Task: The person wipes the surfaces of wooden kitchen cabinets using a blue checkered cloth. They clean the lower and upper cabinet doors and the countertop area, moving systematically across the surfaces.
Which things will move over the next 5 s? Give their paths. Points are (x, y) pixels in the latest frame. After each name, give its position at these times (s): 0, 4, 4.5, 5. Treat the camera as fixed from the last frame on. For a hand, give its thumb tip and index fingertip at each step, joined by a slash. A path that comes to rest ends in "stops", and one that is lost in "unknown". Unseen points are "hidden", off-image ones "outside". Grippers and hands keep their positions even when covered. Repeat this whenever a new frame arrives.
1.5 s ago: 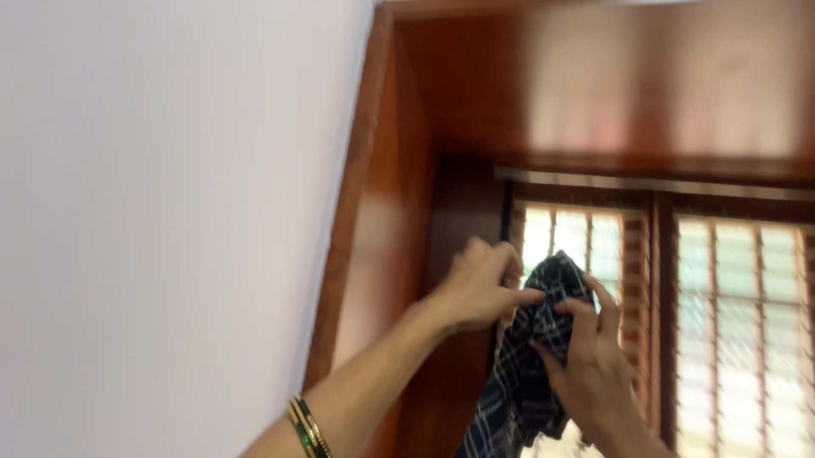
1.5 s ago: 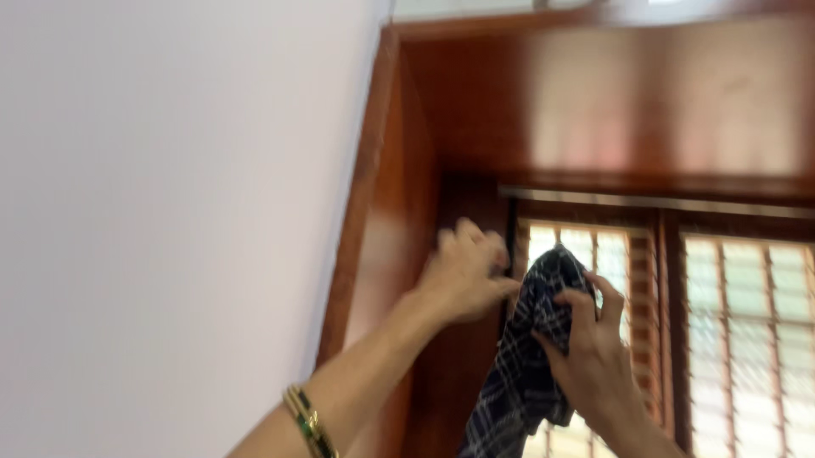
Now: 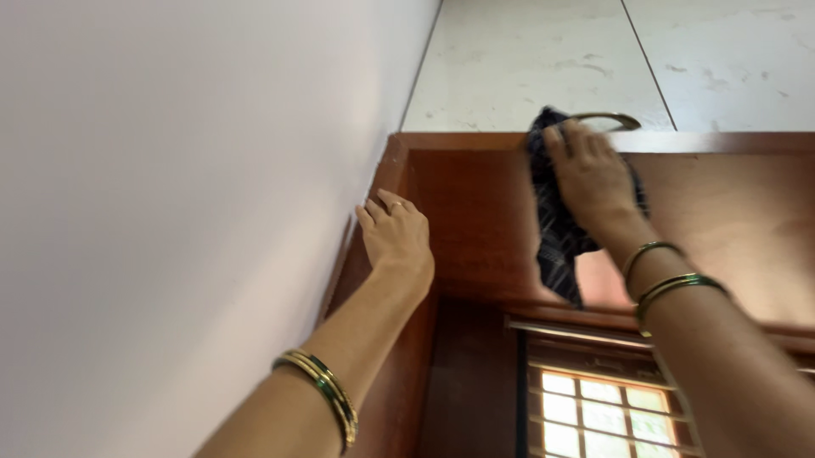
blue checkered cloth: (558, 210) outside outside outside
left hand: (405, 245)/(394, 192) outside unknown
right hand: (563, 156)/(545, 119) outside outside outside

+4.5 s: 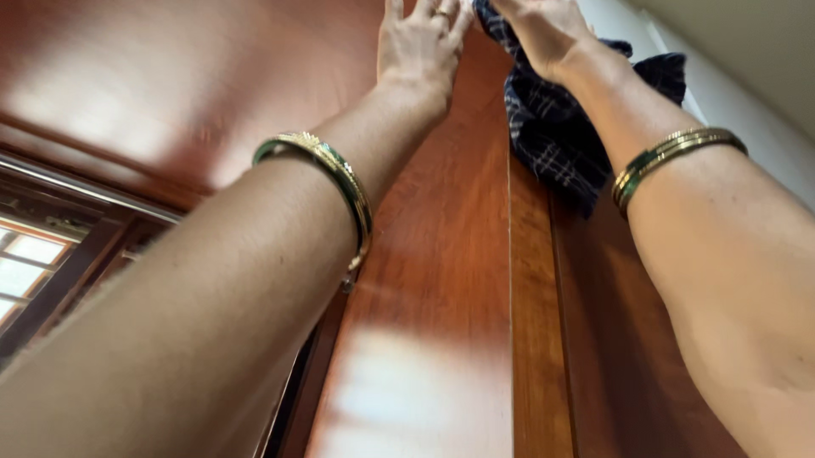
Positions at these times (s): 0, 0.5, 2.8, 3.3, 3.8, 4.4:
blue checkered cloth: (560, 125) (593, 172) outside outside (788, 256) (751, 244)
right hand: outside (541, 49)/(567, 60) outside outside (785, 183)/(763, 168) (732, 158)/(714, 166)

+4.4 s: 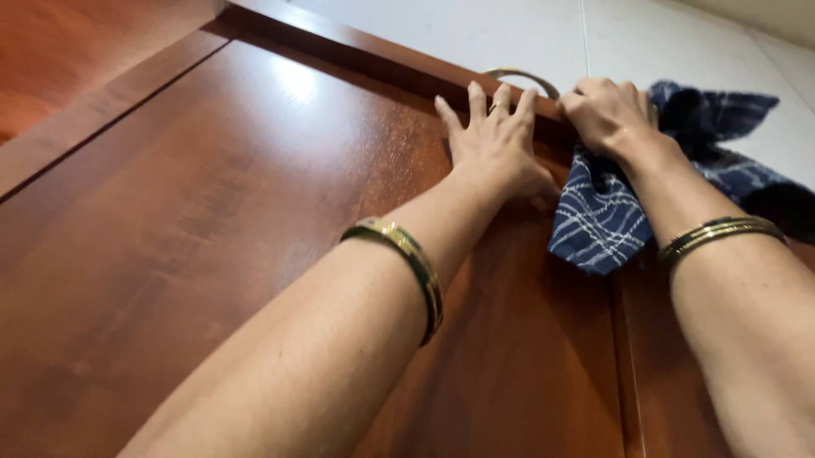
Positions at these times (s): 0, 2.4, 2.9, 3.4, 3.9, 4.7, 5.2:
blue checkered cloth: (619, 193) outside hidden hidden outside outside outside
right hand: (556, 93)/(560, 109) outside unknown

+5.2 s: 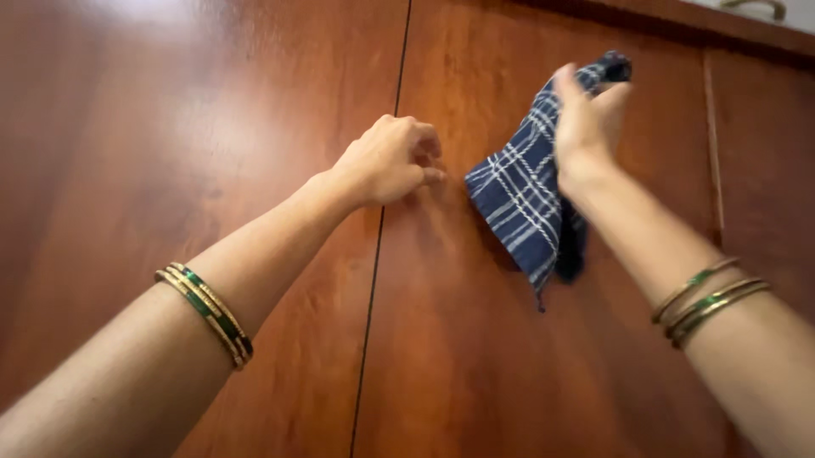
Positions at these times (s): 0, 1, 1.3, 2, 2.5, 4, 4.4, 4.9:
blue checkered cloth: (535, 184) outside (524, 25) (638, 54) (711, 69) outside outside outside
left hand: (439, 179)/(430, 156) (488, 64)/outside (482, 69)/outside (625, 106)/(615, 26) (699, 127)/(698, 48) outside outside outside
right hand: (559, 75)/(599, 84) outside outside outside outside/(692, 27) outside outside outside

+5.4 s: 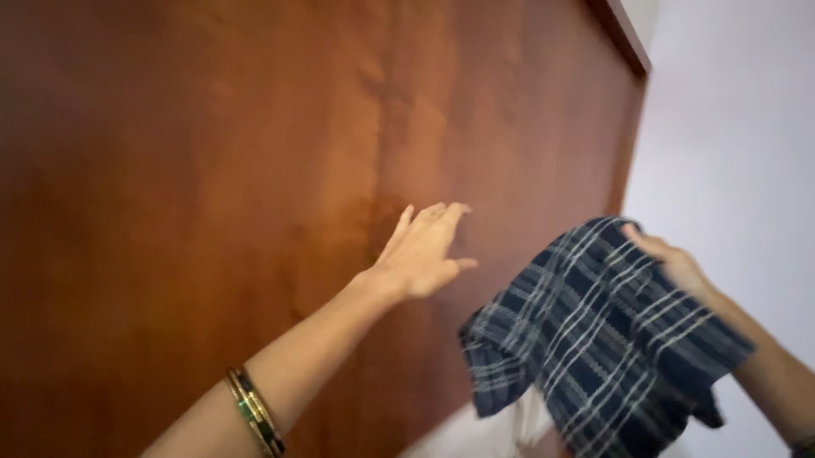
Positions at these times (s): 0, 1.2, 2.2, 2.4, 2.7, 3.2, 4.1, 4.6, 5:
blue checkered cloth: (605, 337) (528, 338) outside outside outside outside (603, 49) (613, 57) (608, 79)
left hand: (474, 260)/(464, 205) (518, 270)/(517, 263) outside outside outside outside (550, 70)/(550, 24) (565, 87)/(565, 48) (586, 100)/(587, 63)
right hand: (629, 216)/(603, 235) (570, 269)/(551, 272) outside outside outside outside (564, 20)/outside (575, 31)/outside (597, 62)/(614, 23)

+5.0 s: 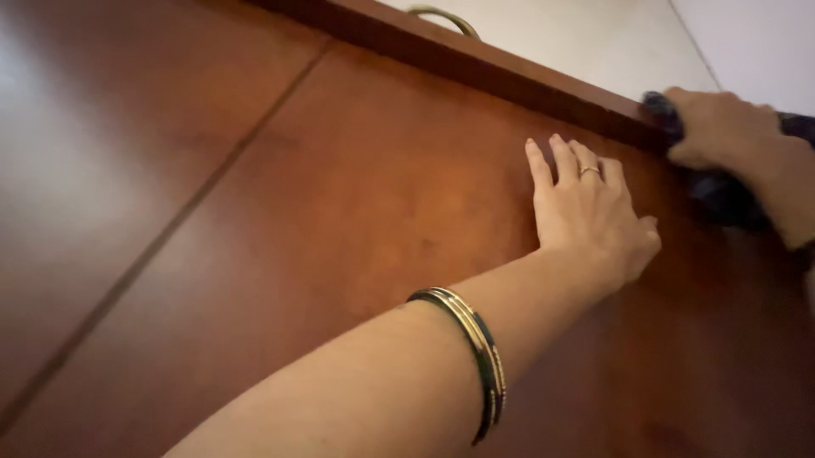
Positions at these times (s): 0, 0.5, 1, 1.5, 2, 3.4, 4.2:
blue checkered cloth: (719, 184) (789, 189) outside hidden hidden hidden hidden
left hand: (646, 221)/(594, 150) (671, 211)/(609, 141) (699, 181)/(618, 124) outside unknown
right hand: (651, 159)/(641, 92) (669, 187)/(678, 117) (739, 197)/(748, 148) unknown

